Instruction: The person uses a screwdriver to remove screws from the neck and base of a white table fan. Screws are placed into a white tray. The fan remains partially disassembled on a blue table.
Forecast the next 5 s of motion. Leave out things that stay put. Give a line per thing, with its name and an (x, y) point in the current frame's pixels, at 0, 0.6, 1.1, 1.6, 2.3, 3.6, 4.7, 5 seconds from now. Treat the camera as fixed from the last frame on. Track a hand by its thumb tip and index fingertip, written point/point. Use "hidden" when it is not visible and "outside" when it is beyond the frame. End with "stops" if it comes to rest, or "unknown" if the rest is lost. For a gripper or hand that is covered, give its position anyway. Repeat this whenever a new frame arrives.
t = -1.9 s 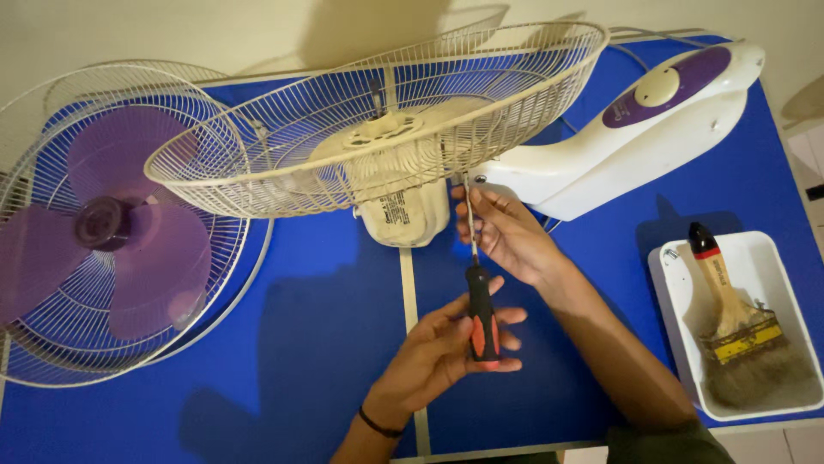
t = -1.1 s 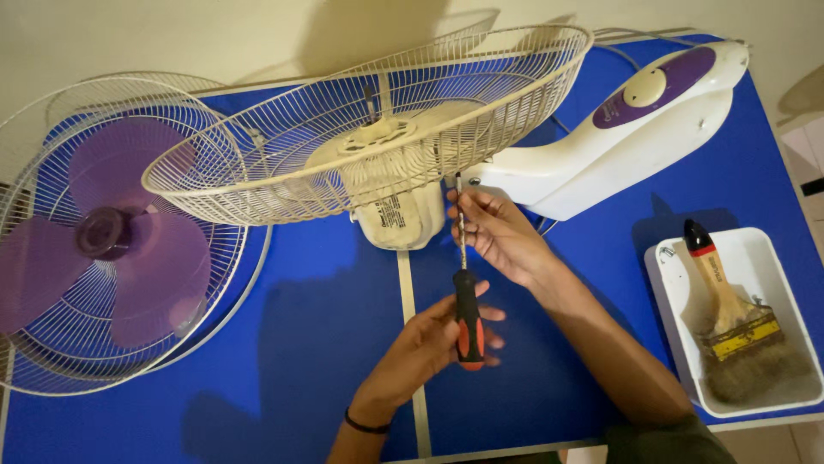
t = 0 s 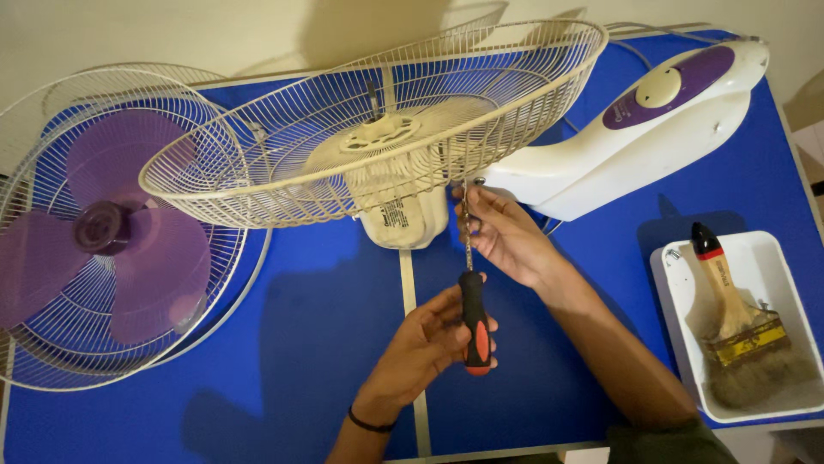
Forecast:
black and red screwdriver: (470, 280) (457, 270) (432, 273) (413, 281) (404, 279) (418, 295) stops
small metal screw: hidden hidden hidden (480, 235) (486, 253) (681, 284) (696, 306) (694, 307)
left hand: (470, 332)/(483, 283) (461, 317)/(477, 281) (433, 313)/(433, 287) (396, 304)/(391, 281) (396, 300)/(392, 273) (678, 287)/(703, 263) (696, 305)/(698, 285) (689, 312)/(692, 290)
right hand: (474, 193)/(456, 196) (477, 190)/(466, 198) (481, 233)/(473, 218) (481, 248)/(480, 237) (492, 259)/(492, 249) (689, 298)/(691, 279) (705, 315)/(709, 306) (699, 315)/(704, 305)

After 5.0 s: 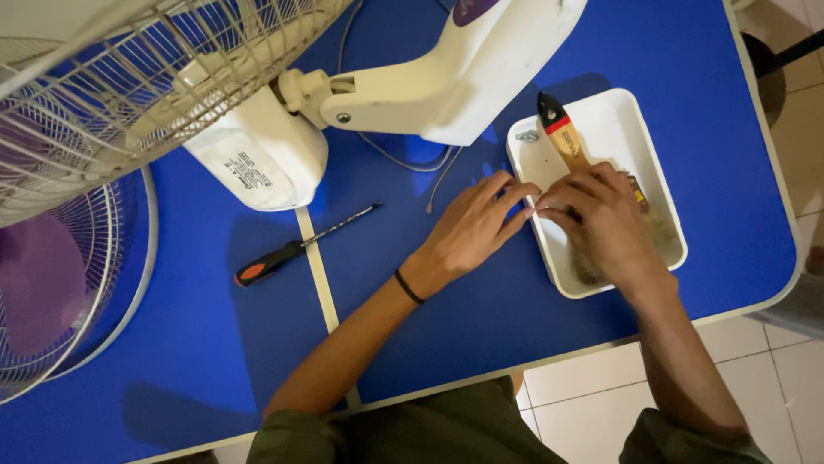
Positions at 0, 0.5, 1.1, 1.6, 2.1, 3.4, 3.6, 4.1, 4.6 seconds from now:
black and red screwdriver: (304, 245) (304, 245) (290, 236) (359, 201) (453, 193) (472, 196) (471, 196) (448, 213) (470, 231)
white fan body with rear grille: (340, 103) (340, 103) (340, 103) (340, 103) (340, 103) (330, 94) (317, 96) (248, 109) (211, 118)
left hand: (530, 215)/(532, 192) (442, 226)/(453, 209) (293, 239)/(297, 215) (320, 222)/(324, 202) (398, 168)/(397, 139) (456, 131)/(396, 45) (444, 139)/(386, 51) (389, 176)/(314, 80) (349, 206)/(286, 111)
right hand: (541, 216)/(545, 205) (514, 213)/(528, 205) (354, 251)/(359, 240) (333, 273)/(327, 233) (431, 228)/(422, 211) (463, 221)/(458, 194) (461, 221)/(456, 196) (437, 244)/(434, 216) (458, 266)/(457, 233)

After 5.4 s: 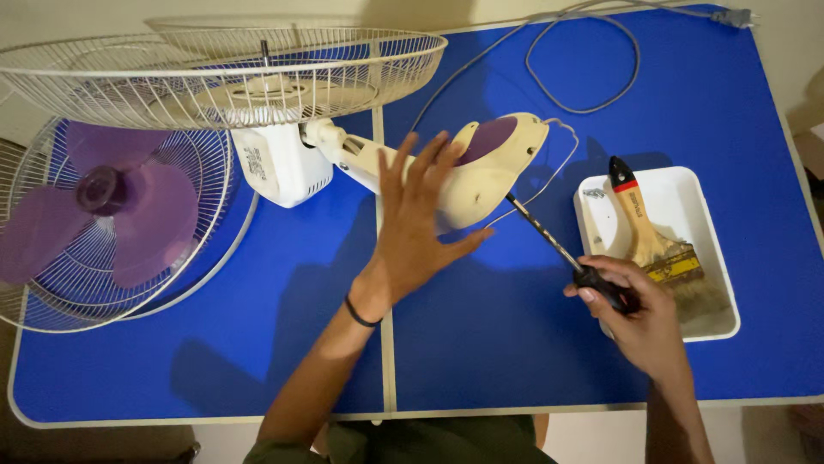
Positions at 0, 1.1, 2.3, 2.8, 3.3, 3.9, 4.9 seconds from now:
black and red screwdriver: (578, 269) (578, 270) (586, 278) (601, 273) (604, 269) (597, 269) (605, 263)
left hand: (484, 234)/(453, 150) (463, 229)/(441, 196) (506, 222)/(529, 199) (505, 220)/(526, 209) (504, 219)/(524, 211) (508, 219)/(524, 214) (509, 215)/(532, 203)
right hand: (582, 291)/(584, 258) (586, 294)/(590, 260) (619, 283)/(584, 276) (657, 315)/(647, 274) (690, 301)/(664, 283) (691, 280)/(636, 279) (641, 316)/(660, 284)

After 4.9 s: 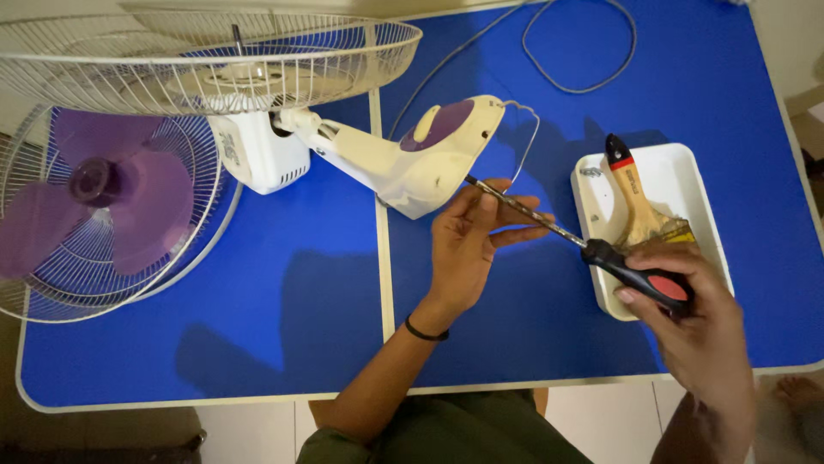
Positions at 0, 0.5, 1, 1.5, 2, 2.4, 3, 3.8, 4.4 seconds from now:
black and red screwdriver: (585, 245) (579, 239) (572, 240) (575, 240) (567, 241) (567, 241) (583, 228) (577, 223) (568, 219)
left hand: (488, 198)/(512, 186) (497, 203)/(508, 195) (500, 203)/(508, 193) (493, 206)/(509, 187) (446, 222)/(487, 181) (388, 206)/(449, 205) (412, 217)/(385, 132) (410, 213)/(385, 131) (423, 214)/(390, 149)
right hand: (621, 297)/(640, 265) (665, 281)/(643, 240) (620, 288)/(635, 255) (632, 277)/(628, 252) (617, 278)/(624, 267) (614, 275)/(622, 265) (635, 265)/(643, 258) (626, 256)/(630, 249) (618, 252)/(627, 231)

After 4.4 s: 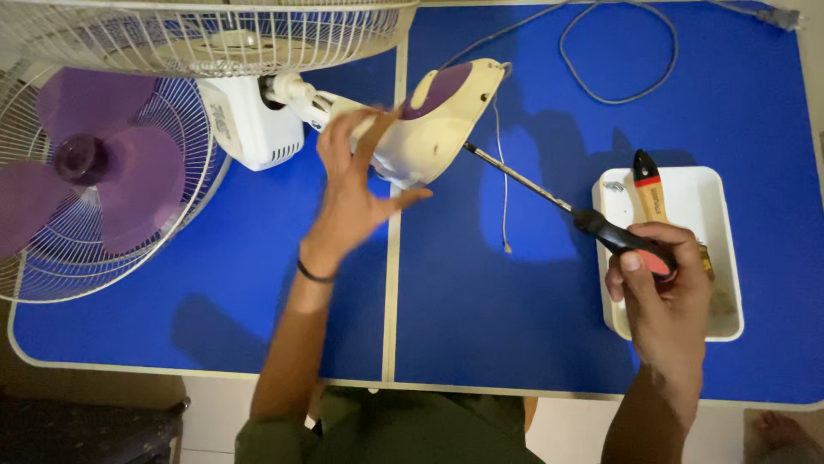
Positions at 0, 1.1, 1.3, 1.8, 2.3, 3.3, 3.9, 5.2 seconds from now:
left hand: (427, 197)/(397, 128) (493, 169)/(503, 170) (494, 168)/(506, 167) (495, 169)/(507, 166) (497, 169)/(509, 163) (502, 175)/(511, 171) (497, 177)/(511, 166) (489, 175)/(498, 163)
right hand: (624, 252)/(636, 231) (614, 254)/(662, 213) (678, 238)/(642, 214) (630, 245)/(665, 223) (626, 242)/(647, 217) (611, 254)/(634, 226) (625, 250)/(631, 223) (602, 263)/(631, 221)

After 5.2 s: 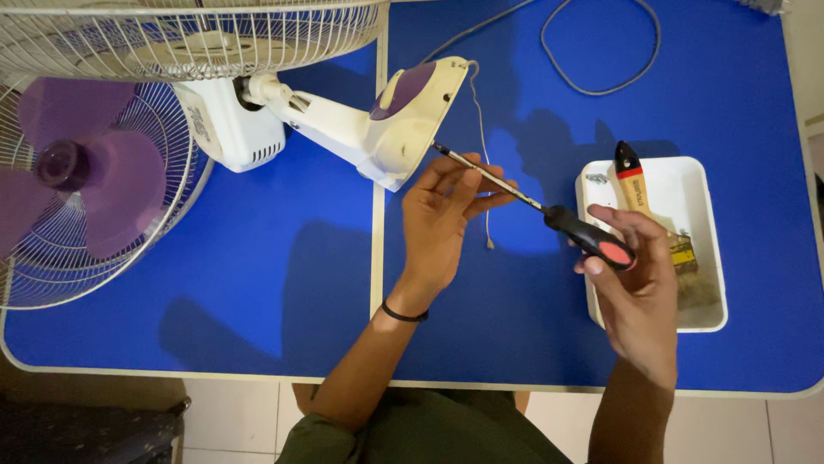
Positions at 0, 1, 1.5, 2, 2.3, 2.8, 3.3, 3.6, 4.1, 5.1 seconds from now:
black and red screwdriver: (545, 211) (542, 213) (551, 221) (588, 227) (704, 245) (717, 223) (715, 189) (711, 190) (727, 189) (677, 196)
white plastic tray: (653, 245) (653, 245) (653, 245) (653, 245) (653, 245) (664, 219) (663, 192) (664, 191) (666, 193) (681, 188)
small metal screw: hidden (434, 143) (436, 152) (475, 173) (601, 214) hidden hidden hidden hidden hidden
left hand: (471, 175)/(480, 162) (474, 173)/(484, 157) (467, 173)/(477, 140) (478, 172)/(510, 168) (579, 225)/(592, 221) (601, 275)/(623, 269) (625, 261)/(618, 253) (621, 263)/(617, 255) (634, 250)/(634, 225) (609, 206)/(609, 162)
right hand: (588, 262)/(616, 219) (601, 248)/(597, 220) (605, 248)/(598, 230) (647, 245)/(657, 225) (801, 261)/(801, 245) (803, 259)/(802, 248) (801, 220)/(799, 216) (798, 221)/(794, 217) (812, 224)/(808, 221) (755, 222)/(751, 222)

